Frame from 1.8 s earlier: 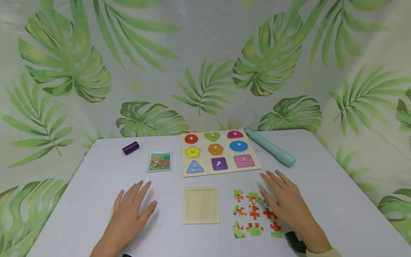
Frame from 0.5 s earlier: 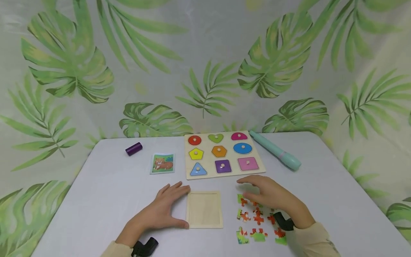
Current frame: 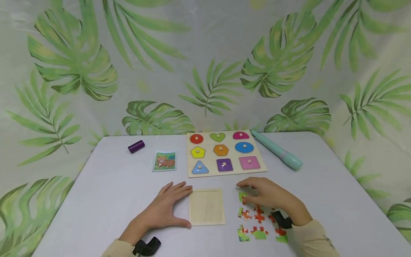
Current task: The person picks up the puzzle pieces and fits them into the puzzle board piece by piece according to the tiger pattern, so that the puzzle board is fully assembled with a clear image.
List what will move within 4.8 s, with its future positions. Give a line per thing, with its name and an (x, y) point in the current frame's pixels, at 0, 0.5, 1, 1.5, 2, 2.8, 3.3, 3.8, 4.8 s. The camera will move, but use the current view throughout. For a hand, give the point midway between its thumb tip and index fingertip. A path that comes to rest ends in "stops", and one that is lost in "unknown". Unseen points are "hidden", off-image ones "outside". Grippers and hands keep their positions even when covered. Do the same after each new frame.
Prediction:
green and orange corner puzzle piece: (243, 198) (243, 198) (243, 198) (243, 198) (243, 197) (241, 193) (233, 187) (227, 185) (213, 187)
right hand: (242, 192) (244, 193) (244, 196) (244, 196) (245, 196) (243, 192) (235, 186) (229, 184) (215, 185)

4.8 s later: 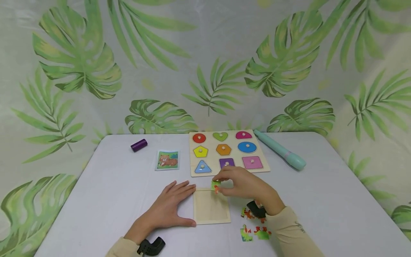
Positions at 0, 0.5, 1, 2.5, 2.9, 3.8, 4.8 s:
green and orange corner puzzle piece: (216, 186) (210, 188) (205, 192) (200, 196) stops
right hand: (218, 185) (213, 187) (208, 190) (204, 195) (203, 195) (209, 193) (225, 193)

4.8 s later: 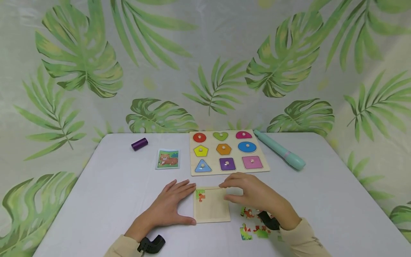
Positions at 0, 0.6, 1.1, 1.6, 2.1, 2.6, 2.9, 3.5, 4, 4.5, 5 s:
right hand: (225, 192) (236, 192) (246, 191) (254, 193) (259, 195) stops

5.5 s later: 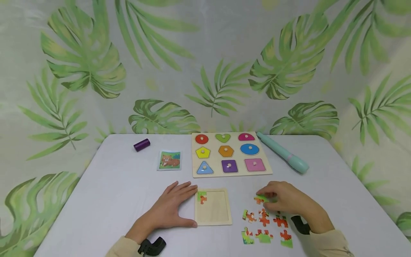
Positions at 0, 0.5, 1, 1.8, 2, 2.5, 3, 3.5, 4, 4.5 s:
green and orange edge puzzle piece: (261, 199) (260, 196) (256, 191) (244, 185) (240, 184) (234, 185) (228, 186) (222, 189) (217, 193) (212, 195)
right hand: (261, 200) (261, 197) (258, 191) (246, 185) (243, 184) (236, 185) (230, 187) (225, 190) (219, 193) (215, 195)

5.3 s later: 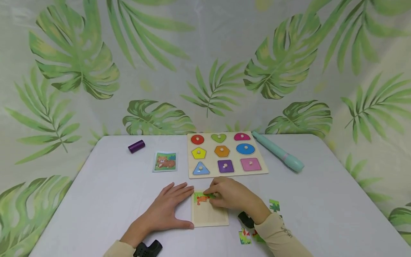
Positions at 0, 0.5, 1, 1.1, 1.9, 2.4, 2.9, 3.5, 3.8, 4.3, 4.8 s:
right hand: (210, 197) (209, 197) (209, 196) (209, 196) (211, 196) (218, 194) (228, 194) (242, 194) (248, 196) (256, 197) (263, 197)

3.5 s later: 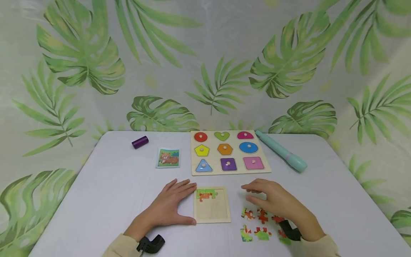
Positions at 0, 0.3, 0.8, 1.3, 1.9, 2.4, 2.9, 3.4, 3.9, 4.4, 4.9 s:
green leafy corner puzzle piece: (277, 203) (277, 203) (277, 203) (277, 203) (277, 203) (277, 203) (277, 204) (276, 204) (276, 203) (274, 201) (271, 197)
right hand: (245, 193) (251, 194) (258, 196) (265, 196) (272, 200) (279, 202) (276, 203) (275, 202) (275, 201) (274, 200) (272, 195)

